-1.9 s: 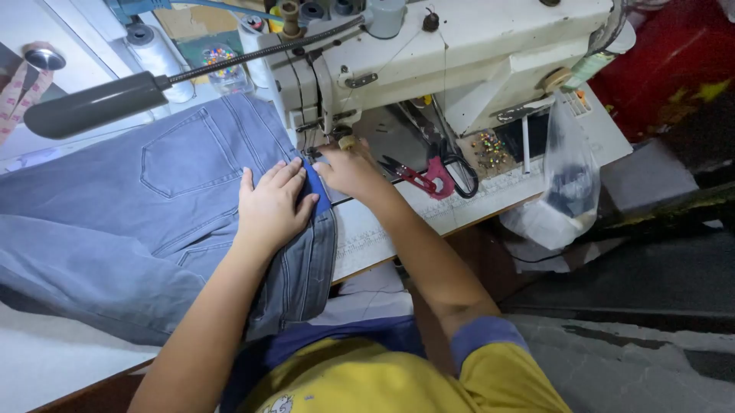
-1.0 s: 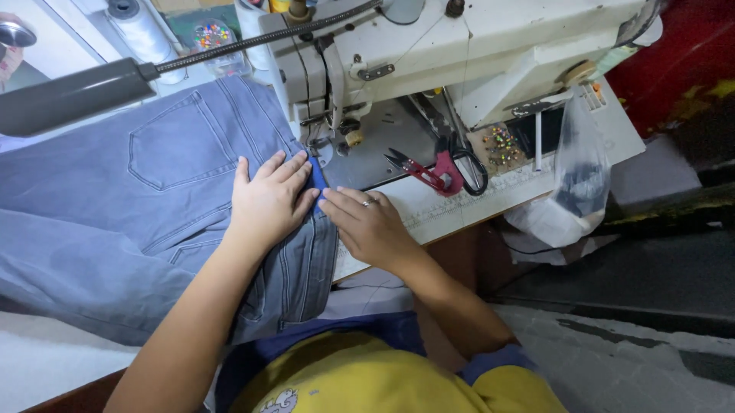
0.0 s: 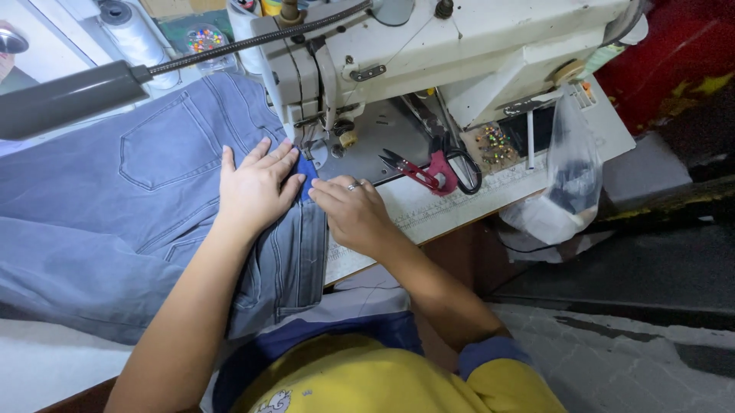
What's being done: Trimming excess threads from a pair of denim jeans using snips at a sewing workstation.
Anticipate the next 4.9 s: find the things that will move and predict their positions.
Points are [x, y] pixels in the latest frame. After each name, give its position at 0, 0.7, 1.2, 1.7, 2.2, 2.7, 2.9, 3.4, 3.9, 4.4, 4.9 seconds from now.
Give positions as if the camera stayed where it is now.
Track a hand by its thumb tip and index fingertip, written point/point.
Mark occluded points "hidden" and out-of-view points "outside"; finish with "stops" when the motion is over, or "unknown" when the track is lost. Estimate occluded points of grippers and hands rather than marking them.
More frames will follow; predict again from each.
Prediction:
gray-blue denim jeans: [164, 211] [166, 207] [157, 203] [159, 205] [160, 202] [161, 193] stops
left hand: [297, 177]/[296, 152] [289, 165]/[290, 139] [302, 179]/[296, 149] [301, 177]/[295, 149] [300, 169]/[294, 140] [295, 156]/[286, 127] [294, 155]/[285, 126] [305, 183]/[307, 164] [301, 175]/[302, 153] [296, 177]/[301, 162] [308, 176]/[305, 161]
right hand: [333, 207]/[311, 195] [330, 198]/[308, 184] [336, 216]/[314, 198] [337, 215]/[314, 200] [338, 204]/[314, 193] [335, 190]/[312, 178] [331, 192]/[310, 177] [335, 218]/[310, 205] [335, 209]/[312, 197] [350, 210]/[326, 205] [524, 130]/[538, 104]

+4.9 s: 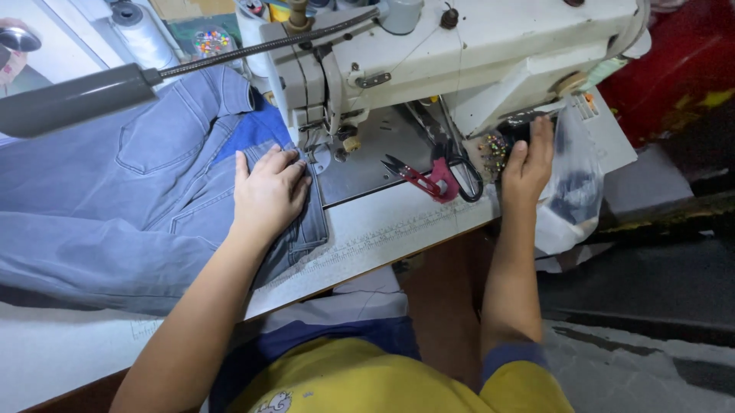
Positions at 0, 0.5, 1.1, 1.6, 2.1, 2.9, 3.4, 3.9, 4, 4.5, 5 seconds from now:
gray-blue denim jeans: [164, 197] [164, 201] [162, 201] [160, 200] [151, 202] [149, 201] [150, 200] [141, 220] [136, 222] [133, 228] [132, 229]
red thread snips: [412, 177] [412, 177] [412, 177] [412, 177] [412, 177] [412, 177] [412, 177] [412, 177] [412, 177] [412, 177] [373, 194]
left hand: [307, 181]/[305, 165] [307, 178]/[304, 162] [309, 185]/[306, 168] [310, 179]/[303, 160] [309, 181]/[299, 152] [303, 179]/[291, 163] [276, 181]/[283, 170] [272, 203]/[292, 180] [269, 203]/[293, 180] [312, 195]/[298, 197] [307, 211]/[306, 192]
right hand: [523, 142]/[538, 117] [524, 139]/[532, 118] [525, 140]/[530, 121] [523, 142]/[538, 112] [602, 97]/[629, 80] outside [649, 8]/outside outside outside [404, 191]/[404, 175] [384, 202]/[372, 186]

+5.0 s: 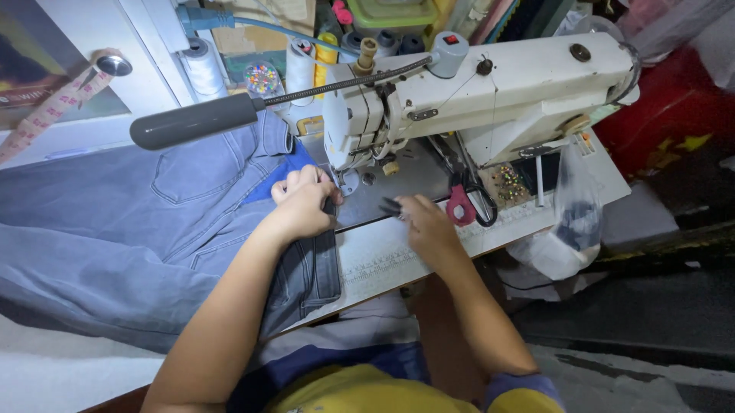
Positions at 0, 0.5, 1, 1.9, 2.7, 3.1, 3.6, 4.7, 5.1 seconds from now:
gray-blue denim jeans: [176, 234] [170, 235] [170, 235] [165, 235] [166, 235] [166, 236] [166, 232] [158, 285] [160, 298]
red thread snips: [397, 210] [353, 211] [352, 208] [348, 216] [339, 206] [364, 206] [407, 192] stops
left hand: [335, 224]/[334, 207] [325, 227]/[334, 202] [326, 221]/[338, 199] [320, 222]/[341, 185] [323, 221]/[340, 181] [322, 216]/[328, 196] [306, 188]/[302, 149] [323, 274]/[315, 229] [306, 237]/[311, 203]
right hand: [408, 217]/[396, 203] [352, 214]/[358, 214] [351, 212]/[356, 211] [349, 219]/[356, 220] [344, 211]/[351, 212] [365, 207]/[370, 207] [341, 187]/[345, 172] [400, 173]/[405, 160] [416, 187]/[415, 184]

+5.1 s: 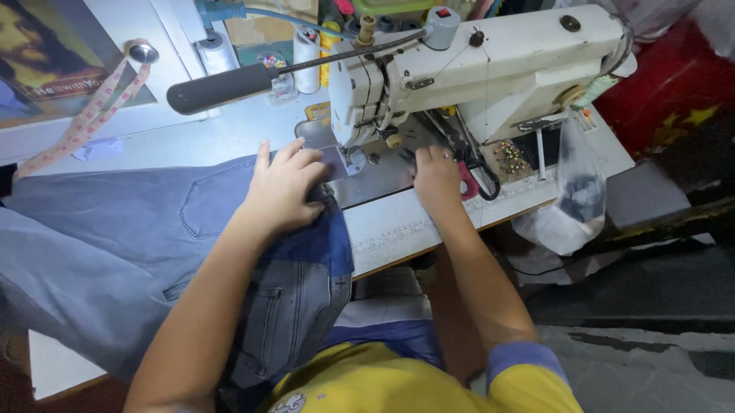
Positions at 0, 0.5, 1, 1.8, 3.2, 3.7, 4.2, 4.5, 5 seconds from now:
gray-blue denim jeans: [189, 264] [189, 259] [188, 258] [184, 256] [175, 265] stops
red thread snips: [413, 164] [333, 189] [347, 176] [325, 191] [310, 273] [314, 194] [320, 200] [317, 200] [318, 192]
left hand: [318, 209]/[322, 178] [308, 208]/[298, 199] [324, 200]/[318, 197] [305, 170]/[304, 180] [276, 167]/[279, 159] [279, 164]/[284, 154] [291, 206]/[291, 168] [285, 205]/[291, 167] [286, 211]/[294, 168]
right hand: [420, 162]/[419, 160] [327, 201]/[315, 181] [335, 177]/[336, 181] [321, 200]/[331, 196] [320, 273]/[298, 245] [305, 185]/[303, 190] [321, 207]/[329, 200] [314, 209]/[323, 198] [325, 194]/[319, 188]

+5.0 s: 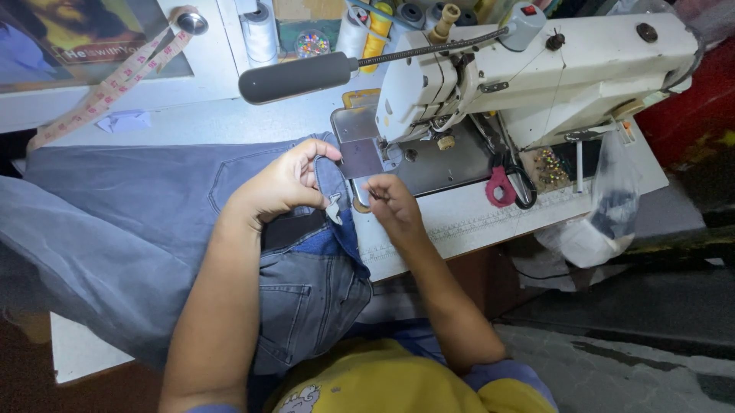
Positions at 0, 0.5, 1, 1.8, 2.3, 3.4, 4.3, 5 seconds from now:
red thread snips: [377, 198] [377, 187] [358, 193] [455, 231] [383, 240] [360, 218] [371, 222] [376, 248]
left hand: [321, 206]/[332, 160] [317, 205]/[331, 160] [326, 208]/[336, 157] [337, 202]/[337, 160] [331, 206]/[342, 163] [332, 198]/[339, 162] [330, 190]/[341, 159] [325, 186]/[340, 160]
right hand: [372, 196]/[363, 187] [363, 174]/[360, 179] [347, 191]/[339, 182] [426, 231]/[424, 233] [360, 238]/[366, 211] [347, 209]/[338, 200] [355, 221]/[350, 225] [356, 239]/[356, 238]

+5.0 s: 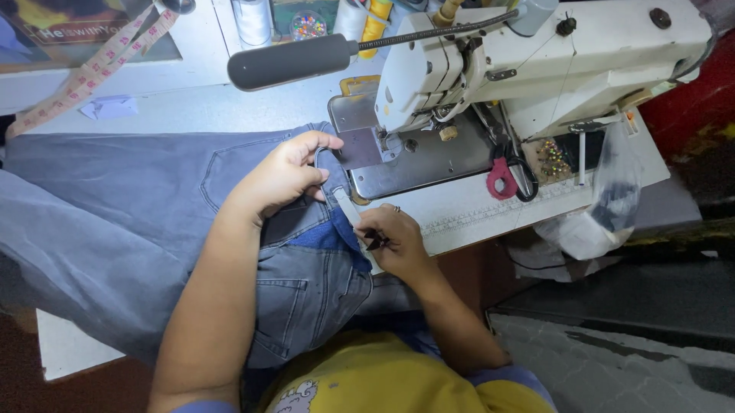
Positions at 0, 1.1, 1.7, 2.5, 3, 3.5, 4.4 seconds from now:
red thread snips: [374, 239] [373, 239] [376, 222] [349, 195] [384, 207] [366, 207] [340, 207]
right hand: [354, 230]/[354, 229] [354, 231]/[345, 220] [355, 229]/[363, 204] [345, 200]/[349, 186] [382, 214]/[371, 201] [357, 193]/[348, 196] [351, 200]/[338, 195]

